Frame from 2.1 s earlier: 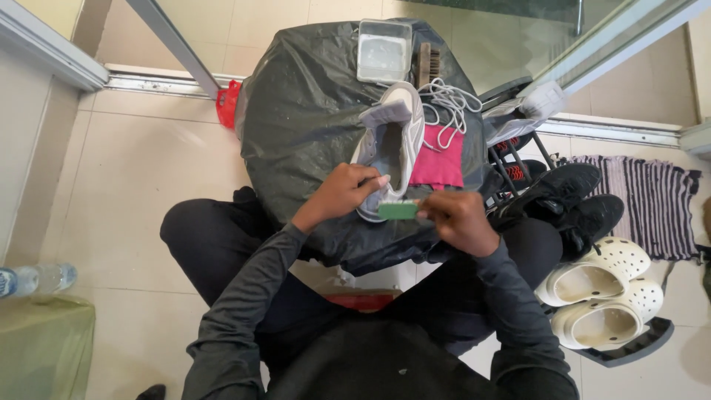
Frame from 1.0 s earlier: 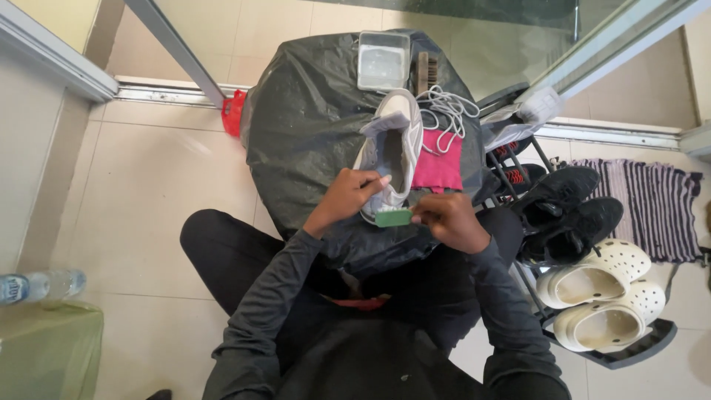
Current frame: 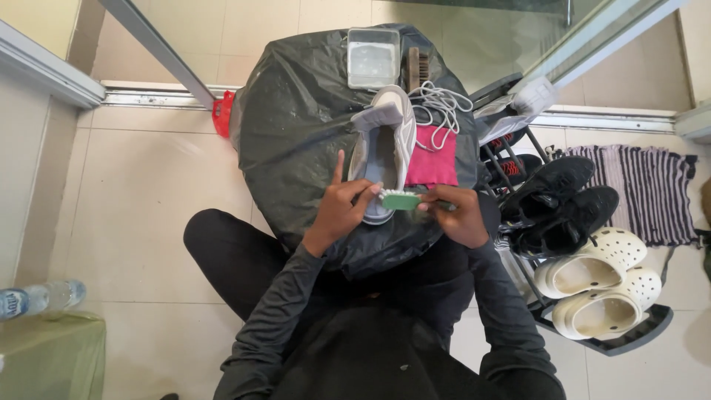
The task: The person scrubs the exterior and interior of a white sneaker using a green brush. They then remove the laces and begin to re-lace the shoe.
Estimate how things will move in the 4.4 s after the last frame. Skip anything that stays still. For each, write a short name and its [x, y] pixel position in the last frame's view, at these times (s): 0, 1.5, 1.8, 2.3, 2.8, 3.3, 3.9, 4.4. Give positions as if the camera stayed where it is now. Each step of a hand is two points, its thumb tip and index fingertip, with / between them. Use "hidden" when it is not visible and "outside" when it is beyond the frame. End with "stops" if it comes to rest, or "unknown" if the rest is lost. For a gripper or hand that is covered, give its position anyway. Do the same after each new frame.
green brush: [414, 202] [406, 213] [406, 218] [402, 219] [399, 215] [402, 207] [399, 219] [402, 219]
left hand: [381, 183]/[379, 192] [372, 180]/[369, 197] [374, 180]/[370, 197] [371, 181]/[368, 198] [370, 180]/[367, 197] stops
right hand: [421, 200]/[421, 198] [413, 206]/[416, 212] [418, 210]/[413, 214] [413, 213]/[409, 217] [405, 212]/[405, 216] [403, 208]/[408, 208] [405, 215]/[405, 217] [411, 211]/[409, 217]

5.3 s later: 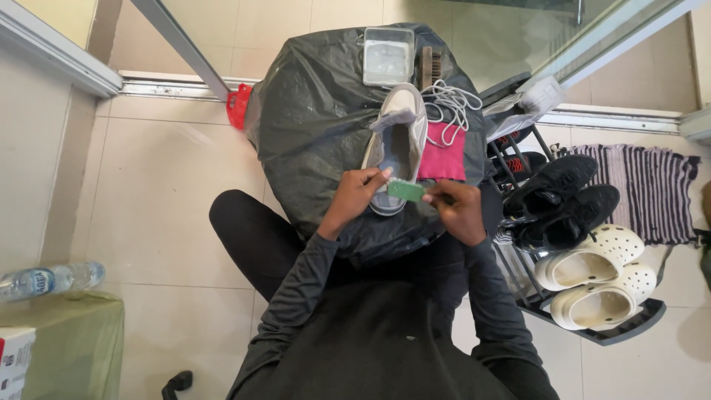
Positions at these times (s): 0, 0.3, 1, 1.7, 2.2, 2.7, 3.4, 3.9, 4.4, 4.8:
green brush: [419, 194] [420, 197] [416, 207] [417, 212] [419, 210] [419, 212] [417, 202] [414, 203] [412, 213] [429, 217]
left hand: [388, 170]/[377, 194] [387, 171]/[376, 194] [386, 173]/[377, 193] [387, 173]/[381, 195] [388, 175]/[384, 192] [387, 174]/[385, 192] [378, 200]/[386, 177] [379, 198]/[389, 180] [366, 163]/[368, 168] [401, 154]/[393, 162]
right hand: [423, 195]/[427, 196] [422, 197]/[426, 196] [422, 204]/[423, 207] [421, 208]/[424, 211] [422, 209]/[427, 209] [423, 209]/[425, 209] [420, 201]/[425, 202] [417, 200]/[422, 204] [413, 213]/[418, 213] [430, 216]/[435, 214]

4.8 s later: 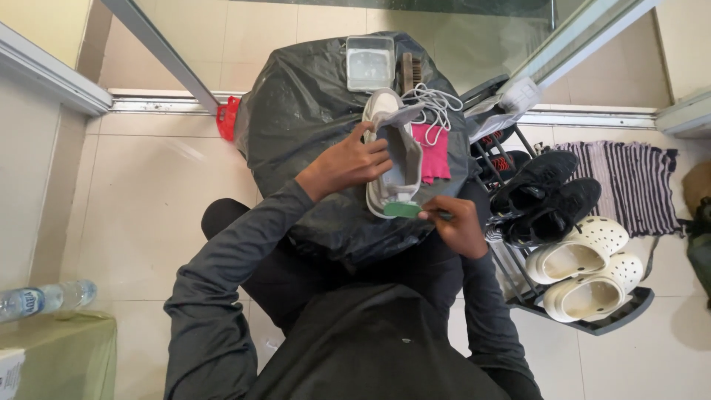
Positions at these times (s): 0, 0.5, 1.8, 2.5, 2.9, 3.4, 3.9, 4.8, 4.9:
white sneaker: [391, 153] [336, 165] [333, 185] [334, 186] stops
green brush: [416, 212] [428, 196] [416, 171] [414, 181] [420, 177] [419, 184] [411, 186] [407, 190] [414, 179]
left hand: [385, 153]/[378, 160] [367, 157]/[363, 163] [390, 163]/[390, 159] [389, 160]/[391, 156] [389, 158]/[390, 154] [391, 161]/[392, 156] stops
right hand: [417, 211]/[422, 209] [430, 199]/[434, 195] [423, 165]/[420, 162] [418, 178]/[415, 175] [424, 175]/[422, 173] [426, 180]/[421, 178] [417, 183]/[413, 180] [415, 186]/[411, 183] [420, 179]/[419, 176]

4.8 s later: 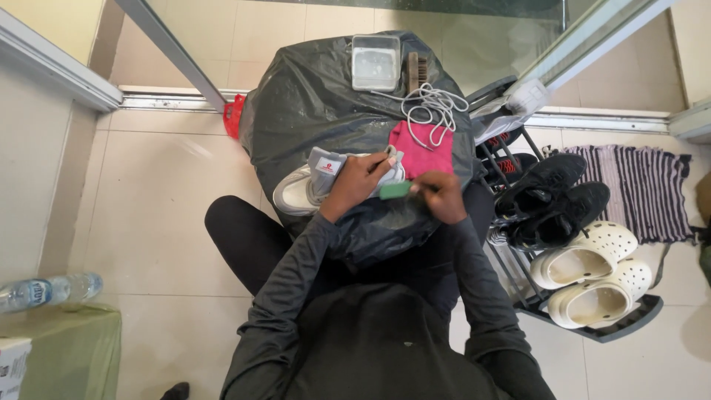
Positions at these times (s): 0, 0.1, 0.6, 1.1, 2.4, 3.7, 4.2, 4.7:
white sneaker: [339, 184] [339, 184] [338, 182] [344, 175] stops
green brush: [408, 189] [415, 178] [415, 177] [409, 180] [407, 189] [403, 197] [405, 202] [399, 203]
left hand: [391, 162]/[393, 160] [391, 161]/[393, 159] [391, 159]/[393, 158] [398, 147]/[396, 145] [373, 183]/[379, 176] [370, 167]/[377, 165] [371, 167]/[379, 164] [365, 181]/[379, 164]
right hand: [416, 185]/[412, 182] [421, 178]/[420, 175] [419, 177]/[420, 173] [410, 180]/[413, 175] [410, 190]/[414, 184] [407, 201]/[409, 202] [408, 205]/[413, 207] [403, 208]/[407, 209]

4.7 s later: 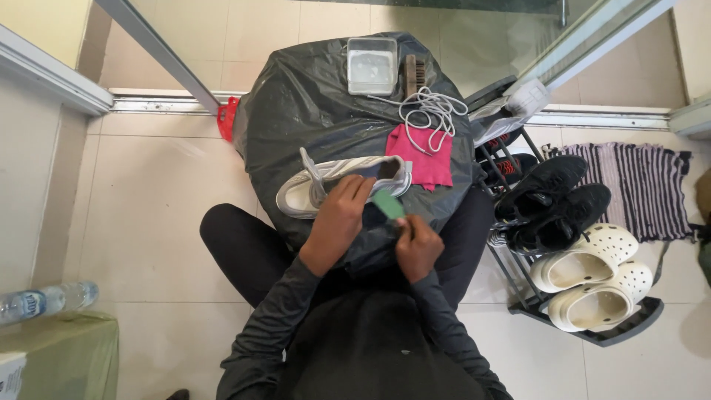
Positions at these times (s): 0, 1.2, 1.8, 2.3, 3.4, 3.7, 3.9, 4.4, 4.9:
white sneaker: [343, 187] [353, 180] [359, 177] [361, 179] [361, 178] [363, 178] [361, 177] [360, 171] [358, 167]
green brush: [397, 214] [407, 205] [407, 194] [399, 190] [392, 171] [401, 172] [382, 188] [408, 175] [386, 196]
left hand: [360, 196]/[375, 179] [356, 191]/[352, 188] [358, 187]/[358, 187] [355, 180]/[358, 179] [350, 169]/[352, 154] [351, 169]/[352, 157] [351, 165]/[351, 159] [345, 160]/[346, 152] [339, 154]/[339, 146]
right hand: [400, 220]/[404, 220] [409, 209]/[414, 208] [412, 198]/[412, 201] [403, 195]/[408, 194] [397, 176]/[403, 179] [406, 179]/[410, 181] [385, 193]/[389, 196] [413, 182]/[415, 184] [395, 202]/[394, 200]

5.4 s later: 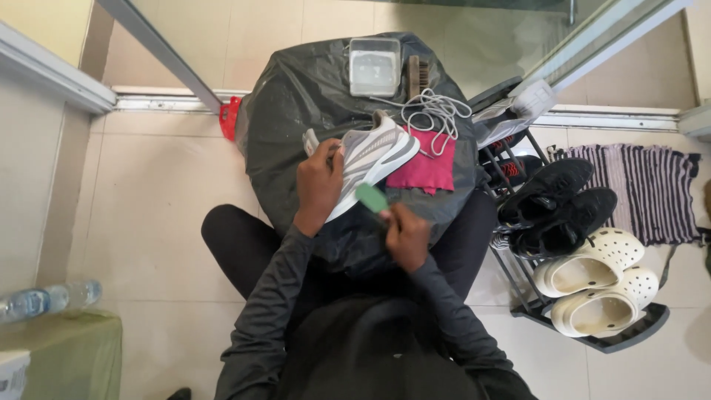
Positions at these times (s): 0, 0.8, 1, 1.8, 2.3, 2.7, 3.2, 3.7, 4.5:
white sneaker: [358, 167] [357, 167] [358, 166] [363, 177] [339, 193] [352, 185] [358, 197] stops
green brush: [381, 208] [392, 186] [376, 198] [459, 144] [402, 117] [389, 127] stops
left hand: [339, 153]/[340, 144] [340, 155]/[341, 145] [340, 153]/[342, 145] [368, 177]/[368, 167] [332, 177]/[343, 183] [326, 182]/[337, 189] [333, 188]/[345, 195] [345, 205]/[346, 196] [340, 200]/[340, 167]
right hand: [385, 213]/[387, 216] [403, 195]/[401, 191] [388, 203]/[386, 199] [459, 158]/[467, 153] [406, 125]/[408, 115] [400, 168]/[381, 144] [387, 175]/[382, 167] [375, 164]/[380, 170] [359, 212]/[379, 166]

